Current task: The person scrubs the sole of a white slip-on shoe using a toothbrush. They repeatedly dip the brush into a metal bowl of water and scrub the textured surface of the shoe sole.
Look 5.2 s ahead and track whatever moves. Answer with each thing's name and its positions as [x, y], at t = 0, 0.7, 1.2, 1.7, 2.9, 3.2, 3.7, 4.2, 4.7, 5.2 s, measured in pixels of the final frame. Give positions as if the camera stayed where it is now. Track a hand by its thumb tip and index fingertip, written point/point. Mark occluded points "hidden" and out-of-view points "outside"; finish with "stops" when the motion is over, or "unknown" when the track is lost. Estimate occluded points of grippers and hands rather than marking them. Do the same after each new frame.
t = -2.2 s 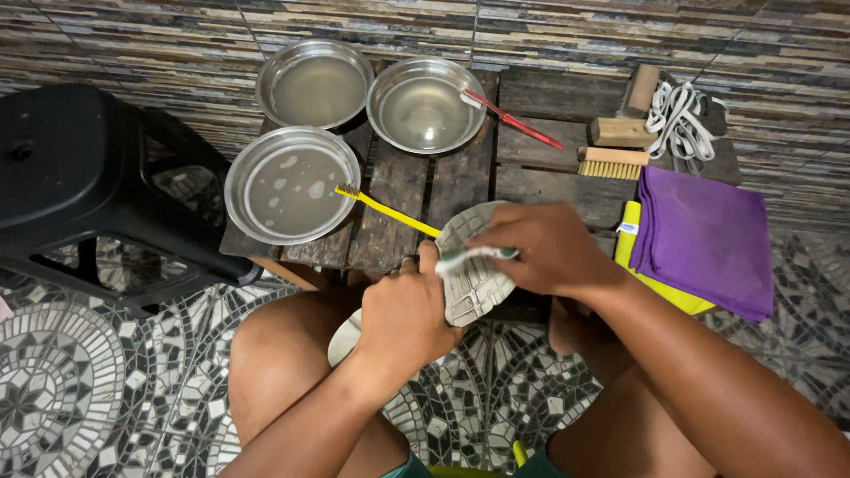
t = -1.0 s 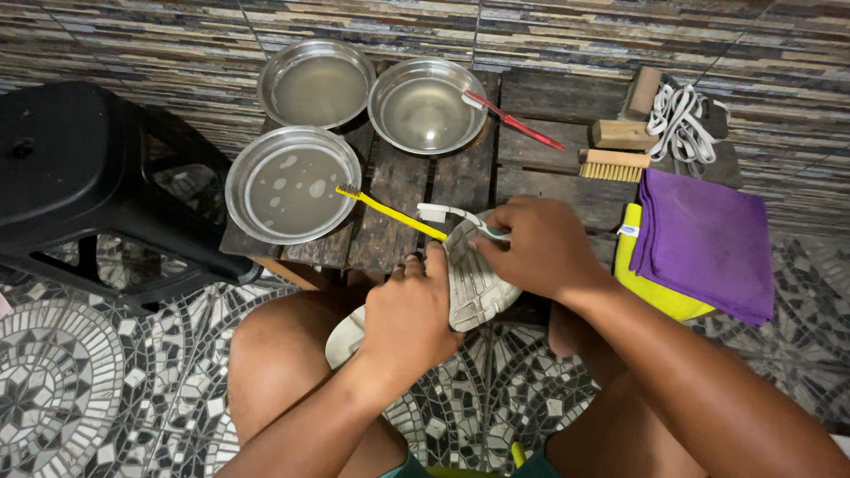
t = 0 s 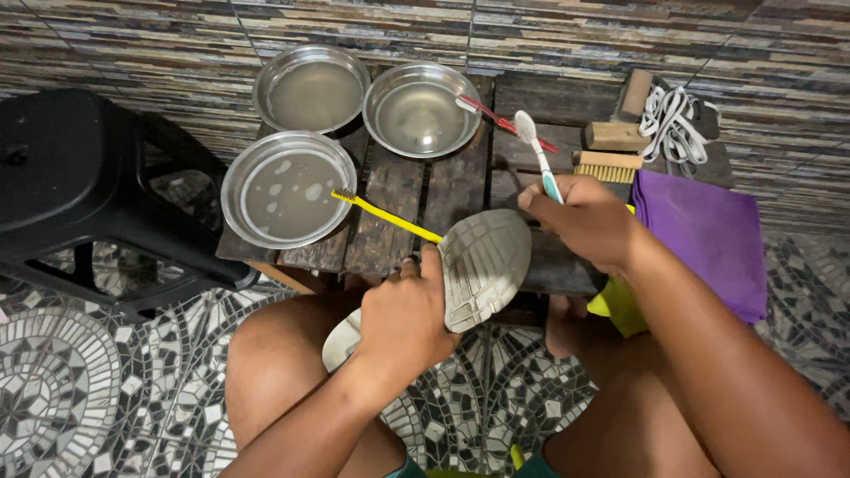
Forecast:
white and teal toothbrush: [547, 175] [490, 239] [482, 257] [522, 204] [564, 159] [567, 157] [544, 182] [528, 202] [539, 189] [573, 166]
left hand: [452, 342]/[424, 253] [452, 339]/[423, 253] [451, 337]/[425, 252] [452, 340]/[425, 251] [452, 342]/[425, 253] [453, 341]/[424, 251] [455, 324]/[409, 271] [456, 322]/[409, 277] stops
right hand: [527, 192]/[531, 217] [479, 244]/[472, 239] [496, 247]/[468, 232] [492, 212]/[503, 220] [524, 189]/[513, 188] [533, 191]/[513, 193] [525, 202]/[531, 213] [514, 227]/[530, 233] [536, 212]/[542, 216] [542, 200]/[535, 207]

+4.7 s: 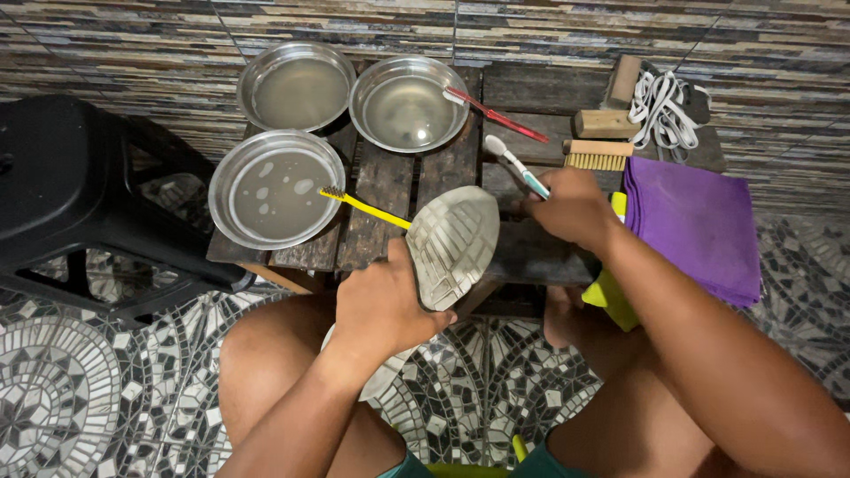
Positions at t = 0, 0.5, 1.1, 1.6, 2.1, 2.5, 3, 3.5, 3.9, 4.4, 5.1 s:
white and teal toothbrush: [530, 179] [562, 155] [558, 156] [549, 158] [562, 147] [565, 150] [537, 179] [511, 213] [498, 243] [515, 203] [508, 253]
left hand: [448, 315]/[400, 275] [450, 316]/[401, 274] [449, 316]/[404, 270] [449, 316]/[402, 271] [449, 318]/[404, 272] [449, 320]/[403, 267] [435, 316]/[396, 245] [440, 321]/[398, 263] [428, 321]/[399, 251] [427, 315]/[405, 238] [427, 316]/[405, 241]
right hand: [527, 203]/[534, 206] [532, 190]/[525, 198] [525, 194]/[515, 193] [521, 187]/[543, 200] [532, 175]/[521, 175] [529, 183]/[536, 183] [546, 193]/[533, 178] [508, 210]/[506, 206] [496, 229]/[494, 234] [514, 201]/[512, 207] [501, 247]/[506, 255]

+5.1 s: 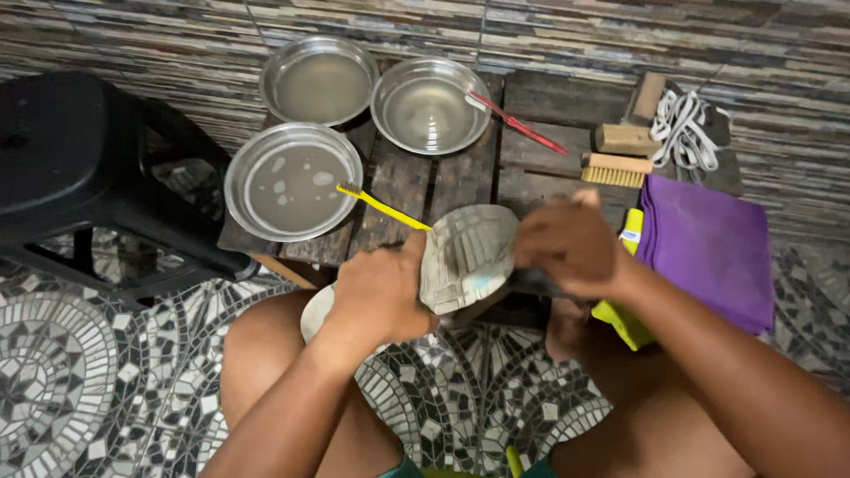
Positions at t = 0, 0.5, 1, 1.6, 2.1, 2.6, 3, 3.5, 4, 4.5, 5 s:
white and teal toothbrush: [521, 262] [525, 244] [517, 261] [504, 282] [496, 285] [512, 264] [505, 286] [524, 229] [537, 230] [534, 280] [548, 254]
left hand: [437, 320]/[419, 243] [433, 319]/[417, 245] [434, 319]/[419, 244] [422, 323]/[429, 251] [420, 322]/[426, 253] [420, 323]/[427, 254] [418, 322]/[429, 251] [423, 328]/[430, 257] [424, 327]/[430, 255] [426, 333]/[431, 256] [426, 328]/[431, 246]
right hand: [514, 255]/[519, 264] [544, 234]/[516, 240] [532, 246]/[504, 261] [504, 266]/[493, 286] [509, 288]/[490, 288] [514, 259]/[501, 266] [513, 288]/[492, 295] [522, 224]/[518, 228] [545, 222]/[539, 235] [543, 278]/[525, 283] [544, 251]/[543, 252]

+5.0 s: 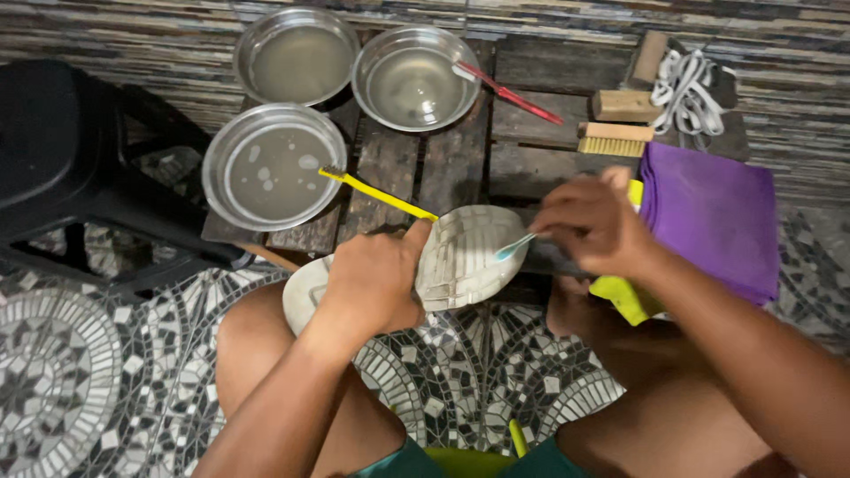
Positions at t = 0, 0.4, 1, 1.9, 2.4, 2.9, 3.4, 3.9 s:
white and teal toothbrush: [542, 232] [539, 261] [540, 250] [529, 231] [539, 209] [510, 215] [535, 202] [506, 212]
right hand: [538, 230]/[537, 231] [542, 256]/[531, 260] [540, 248]/[539, 249] [521, 228]/[519, 229] [532, 211]/[535, 207] [504, 208]/[498, 208] [529, 195]/[523, 192] [498, 209]/[494, 208]

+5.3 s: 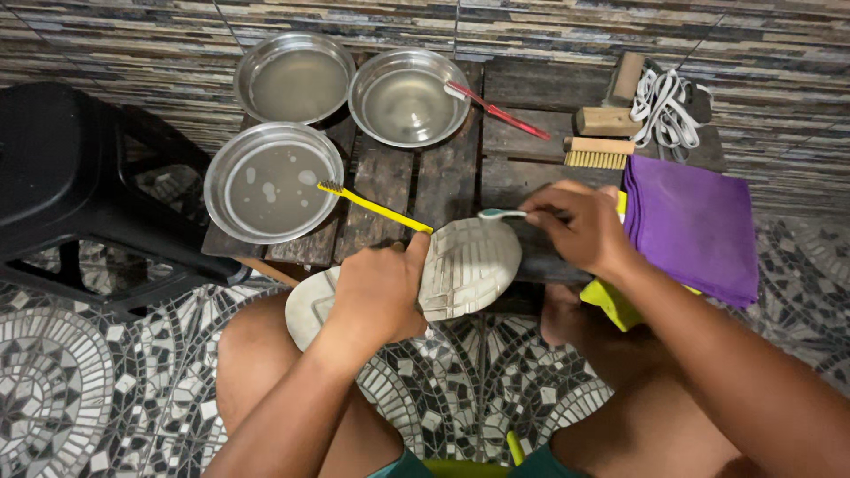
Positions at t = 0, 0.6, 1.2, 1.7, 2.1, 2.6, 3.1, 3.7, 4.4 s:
white slip-on shoe: [409, 280] [407, 281] [408, 280] [407, 281] [408, 282] [408, 282] [400, 282] [390, 281] [386, 285]
white and teal toothbrush: [533, 214] [543, 218] [526, 241] [522, 248] [524, 257] [523, 218] [444, 189] stops
yellow toothbrush with dark bristles: [376, 207] [376, 207] [376, 207] [376, 207] [376, 207] [376, 207] [376, 207] [364, 199] [532, 201]
left hand: [417, 323]/[416, 255] [416, 325]/[416, 254] [416, 324]/[415, 251] [415, 322]/[415, 255] [415, 323]/[417, 252] [414, 327]/[414, 250] [398, 318]/[407, 255] [384, 313]/[395, 252] [378, 328]/[393, 257]
right hand: [524, 217]/[525, 211] [539, 222]/[535, 216] [523, 242]/[516, 236] [519, 246]/[513, 249] [528, 257]/[520, 249] [533, 216]/[523, 221] [443, 190]/[442, 185] [367, 206]/[373, 198] [516, 206]/[517, 202]

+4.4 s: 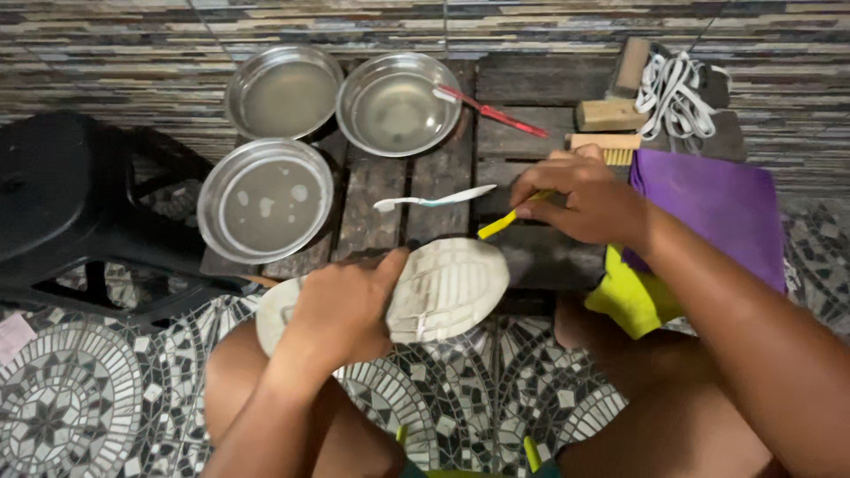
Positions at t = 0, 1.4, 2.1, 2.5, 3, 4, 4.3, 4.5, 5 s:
white slip-on shoe: [385, 297] [389, 301] [390, 304] [389, 303] [384, 297] [376, 280] stops
yellow toothbrush with dark bristles: [529, 207] [509, 227] [509, 225] [516, 211] [534, 191] [503, 272] [502, 279] [492, 261] [503, 276]
left hand: [379, 342]/[392, 268] [376, 334]/[409, 268] [373, 332]/[414, 271] [375, 331]/[412, 267] [370, 336]/[396, 265] [386, 319]/[387, 254] [388, 319]/[387, 250] stops
right hand: [513, 211]/[516, 206] [484, 263]/[488, 261] [486, 257]/[488, 254] [490, 236]/[492, 236] [512, 180]/[512, 194] [481, 255]/[478, 254] [482, 259]/[478, 258] [477, 240]/[473, 239] [485, 253]/[480, 256]

